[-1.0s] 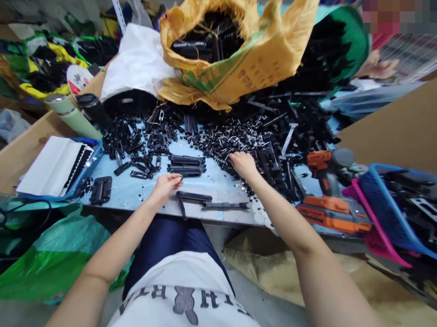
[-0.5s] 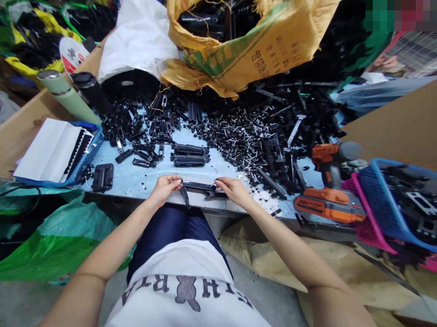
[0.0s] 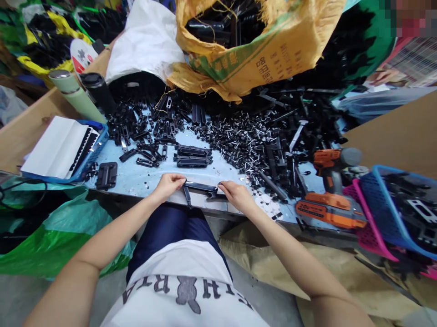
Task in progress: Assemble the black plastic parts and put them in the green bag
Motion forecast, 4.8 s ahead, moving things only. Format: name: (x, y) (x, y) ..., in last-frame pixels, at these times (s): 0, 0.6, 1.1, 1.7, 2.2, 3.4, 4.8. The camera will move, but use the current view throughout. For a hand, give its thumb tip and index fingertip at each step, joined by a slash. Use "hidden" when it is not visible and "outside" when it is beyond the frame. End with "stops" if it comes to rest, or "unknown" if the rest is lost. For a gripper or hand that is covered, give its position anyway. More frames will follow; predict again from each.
black plastic latch housing: (200, 188) (193, 188) (189, 188) (207, 189) (208, 189) (192, 166) (190, 166)
black plastic latch housing: hidden hidden hidden hidden hidden (201, 114) (202, 177)
left hand: (189, 181)/(187, 180) (193, 199)/(188, 201) (192, 195)/(189, 198) (214, 200)/(213, 187) (214, 200)/(212, 186) (199, 175)/(198, 167) (188, 178)/(191, 171)
right hand: (219, 187)/(217, 187) (189, 191)/(183, 180) (188, 190)/(183, 180) (219, 201)/(216, 187) (220, 199)/(215, 188) (203, 120)/(205, 114) (203, 182)/(199, 173)

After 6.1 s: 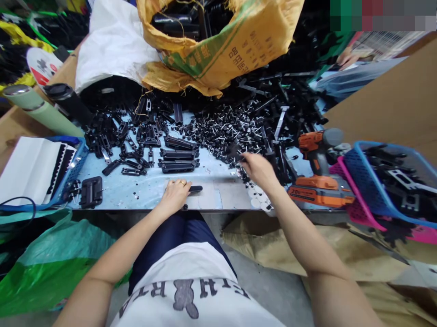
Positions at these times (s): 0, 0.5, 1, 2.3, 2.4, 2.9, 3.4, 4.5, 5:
black plastic latch housing: (190, 189) (187, 192) (192, 190) (192, 188) (192, 189) (197, 190) (197, 191) (179, 179) (177, 174)
long black plastic strip: (237, 155) (210, 198) (220, 193) (210, 193) (210, 193) (215, 191) (214, 191) hidden hidden
left hand: (188, 191)/(193, 184) (205, 206)/(199, 188) (214, 183)/(212, 172) (174, 189)/(176, 182) (176, 191)/(178, 184) (192, 196)/(194, 185) (204, 197)/(199, 185) (188, 190)/(187, 178) (140, 136)/(136, 135)
right hand: (239, 166)/(239, 163) (214, 202)/(219, 197) (220, 193)/(225, 188) (210, 185)/(206, 185) (208, 186)/(205, 185) (209, 196)/(204, 184) (209, 195)/(204, 184) (185, 121)/(186, 120) (174, 114)/(177, 114)

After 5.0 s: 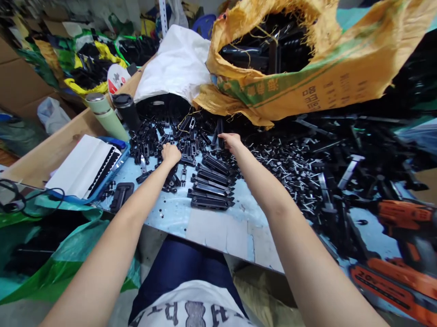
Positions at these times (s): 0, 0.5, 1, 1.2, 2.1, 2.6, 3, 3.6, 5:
black plastic latch housing: (219, 134) (243, 227) (241, 240) (239, 242) (217, 228) (201, 233) (207, 228) (207, 229) (229, 230)
long black plastic strip: hidden hidden hidden hidden (363, 195) (273, 269) (250, 270) (252, 262) (289, 292)
left hand: (178, 151)/(174, 149) (193, 199)/(186, 202) (225, 230)/(228, 217) (226, 230)/(229, 213) (219, 230)/(228, 222) (238, 230)/(239, 214) (225, 237)/(230, 229) (229, 250)/(225, 230) (201, 219)/(207, 219)
right hand: (218, 136)/(220, 137) (244, 235)/(242, 223) (238, 230)/(228, 210) (238, 237)/(234, 214) (338, 182)/(348, 182) (253, 253)/(245, 238) (243, 257)/(244, 248) (239, 251)/(242, 243) (267, 234)/(261, 229)

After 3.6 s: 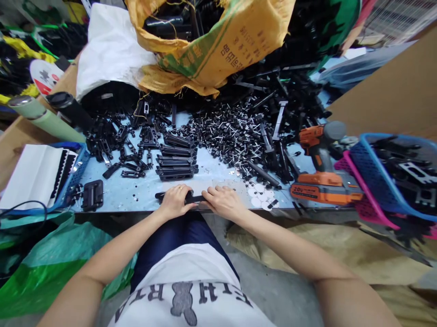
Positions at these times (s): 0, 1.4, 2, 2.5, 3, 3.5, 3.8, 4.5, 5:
black plastic latch housing: (175, 195) (193, 190) (195, 191) (194, 189) (186, 191) (199, 193) (211, 264) (189, 203) (198, 226)
long black plastic strip: (197, 199) (216, 205) (216, 205) (216, 205) (216, 205) (216, 203) (224, 275) (207, 205) (199, 241)
left hand: (197, 206)/(192, 192) (168, 189)/(174, 187) (174, 191)/(181, 186) (178, 192)/(181, 184) (191, 200)/(185, 202) (201, 199)/(196, 192) (191, 249)/(194, 247) (180, 194)/(173, 200) (179, 225)/(175, 223)
right hand: (202, 202)/(206, 197) (221, 182)/(217, 180) (212, 186)/(209, 188) (213, 194)/(207, 190) (179, 194)/(173, 188) (219, 203)/(230, 200) (232, 251)/(230, 248) (188, 214)/(188, 196) (213, 235)/(217, 225)

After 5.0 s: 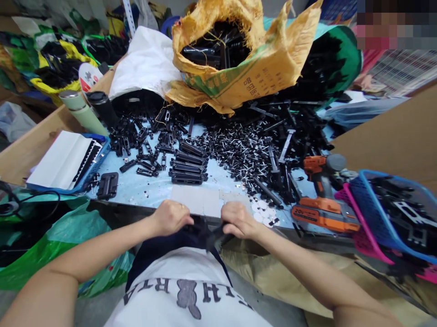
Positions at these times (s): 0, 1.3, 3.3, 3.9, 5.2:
orange cordless drill: (324, 186) (326, 185) hidden hidden (184, 150)
black plastic latch housing: (201, 232) (180, 193) stops
left hand: (195, 221)/(187, 221) (203, 165)/(195, 154) (211, 174)/(202, 157) unknown
right hand: (224, 235)/(225, 230) (297, 167)/(315, 175) unknown

